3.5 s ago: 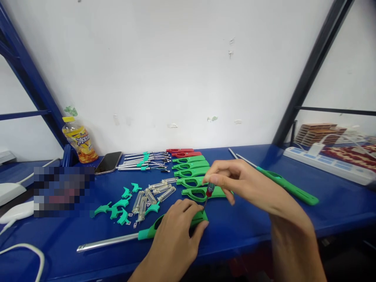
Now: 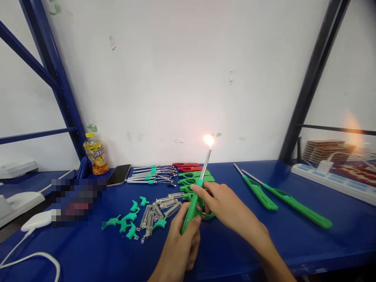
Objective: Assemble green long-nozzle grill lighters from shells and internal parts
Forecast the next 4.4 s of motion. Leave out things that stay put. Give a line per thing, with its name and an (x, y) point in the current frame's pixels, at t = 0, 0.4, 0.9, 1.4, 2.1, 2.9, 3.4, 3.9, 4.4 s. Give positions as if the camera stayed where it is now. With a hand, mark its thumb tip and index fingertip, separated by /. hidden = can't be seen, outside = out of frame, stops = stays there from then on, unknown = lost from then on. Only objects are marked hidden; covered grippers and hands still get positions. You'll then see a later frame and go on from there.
left hand: (205, 208)/(199, 205) (205, 211)/(196, 201) (199, 207)/(198, 202) (191, 206)/(199, 206) (203, 212)/(203, 203) (205, 211)/(202, 203) (195, 201)/(196, 213) stops
right hand: (192, 185)/(203, 205) (192, 183)/(203, 205) (193, 184)/(204, 205) (193, 184)/(202, 205) (195, 186)/(202, 205) (192, 185)/(204, 205) (187, 191)/(203, 208) (187, 193)/(201, 213) (187, 194)/(202, 213)

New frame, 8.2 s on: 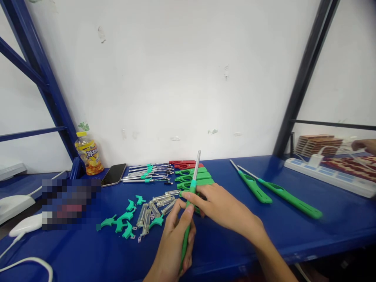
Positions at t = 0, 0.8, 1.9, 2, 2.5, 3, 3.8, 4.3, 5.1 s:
assembled green long-nozzle lighter: (191, 200) (191, 200) (192, 200) (192, 200) (192, 200) (194, 204) (246, 188) (249, 196) (250, 200)
left hand: (195, 200)/(193, 214) (196, 200)/(195, 211) (195, 201)/(195, 209) (195, 200)/(195, 209) (195, 200)/(196, 209) (199, 204)/(197, 208) (217, 228)/(220, 242) (218, 230)/(223, 245) (220, 232)/(223, 246)
right hand: (184, 192)/(200, 211) (185, 192)/(201, 210) (184, 193)/(201, 210) (185, 193)/(201, 210) (185, 193)/(201, 212) (192, 191)/(205, 206) (234, 172)/(241, 181) (236, 183)/(246, 190) (238, 188)/(244, 188)

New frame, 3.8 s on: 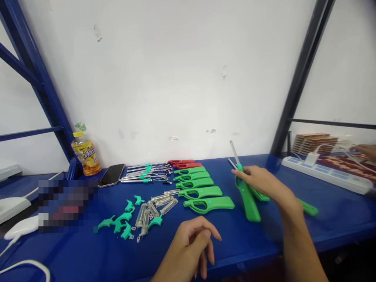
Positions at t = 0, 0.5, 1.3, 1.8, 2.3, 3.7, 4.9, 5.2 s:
assembled green long-nozzle lighter: (244, 186) (248, 194) (248, 198) (263, 219) stops
small red-handled screwdriver: hidden (246, 179) (245, 182) (234, 185) (226, 194) (226, 198) (225, 195) (225, 190)
green lighter shell cover half: (210, 204) (210, 204) (210, 204) (210, 204) (211, 205) (211, 213) (213, 208) (208, 198)
left hand: (216, 226)/(219, 240) (216, 229)/(222, 243) (219, 231)/(222, 244) stops
right hand: (232, 171)/(239, 180) (235, 182)/(244, 188) (236, 187)/(242, 187) (220, 194)/(222, 192) (222, 214)/(215, 202) (216, 210)/(214, 210) (214, 211)/(219, 206) (212, 205)/(218, 201)

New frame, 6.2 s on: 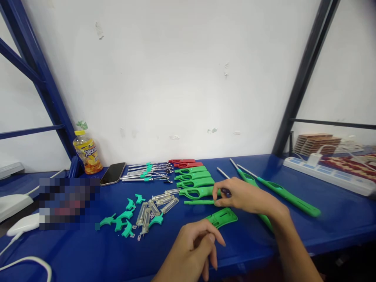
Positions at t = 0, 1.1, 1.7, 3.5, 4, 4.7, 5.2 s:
small red-handled screwdriver: (226, 193) (227, 198) (229, 203) (236, 231) (230, 232) stops
green lighter shell base half: (214, 221) (214, 221) (214, 223) (207, 240) (200, 237) stops
metal nozzle tube with teal collar and wires: (146, 179) (146, 179) (147, 180) hidden (165, 246) stops
left hand: (219, 233)/(223, 246) (139, 182)/(144, 182) (146, 184)/(145, 179) unknown
right hand: (215, 204)/(215, 204) (212, 214)/(214, 217) (227, 228)/(224, 221) (220, 249)/(219, 242) (211, 241)/(216, 245) (207, 247)/(215, 243) (206, 248)/(215, 243)

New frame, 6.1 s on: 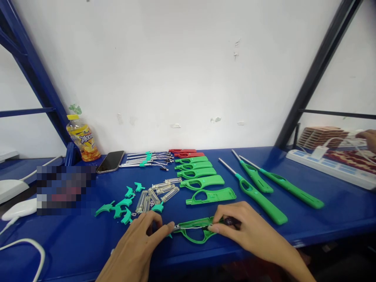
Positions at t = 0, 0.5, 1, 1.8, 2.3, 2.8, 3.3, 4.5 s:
teal plastic trigger: (157, 208) (157, 208) (157, 208) (157, 208) (159, 202) (195, 231) (199, 231) (205, 227)
left hand: (147, 238)/(176, 225) (146, 240)/(177, 226) (145, 240)/(176, 225) (152, 203)/(157, 188) (153, 199)/(160, 196) (181, 227)/(194, 223) (186, 229)/(198, 227) (193, 225)/(199, 227)

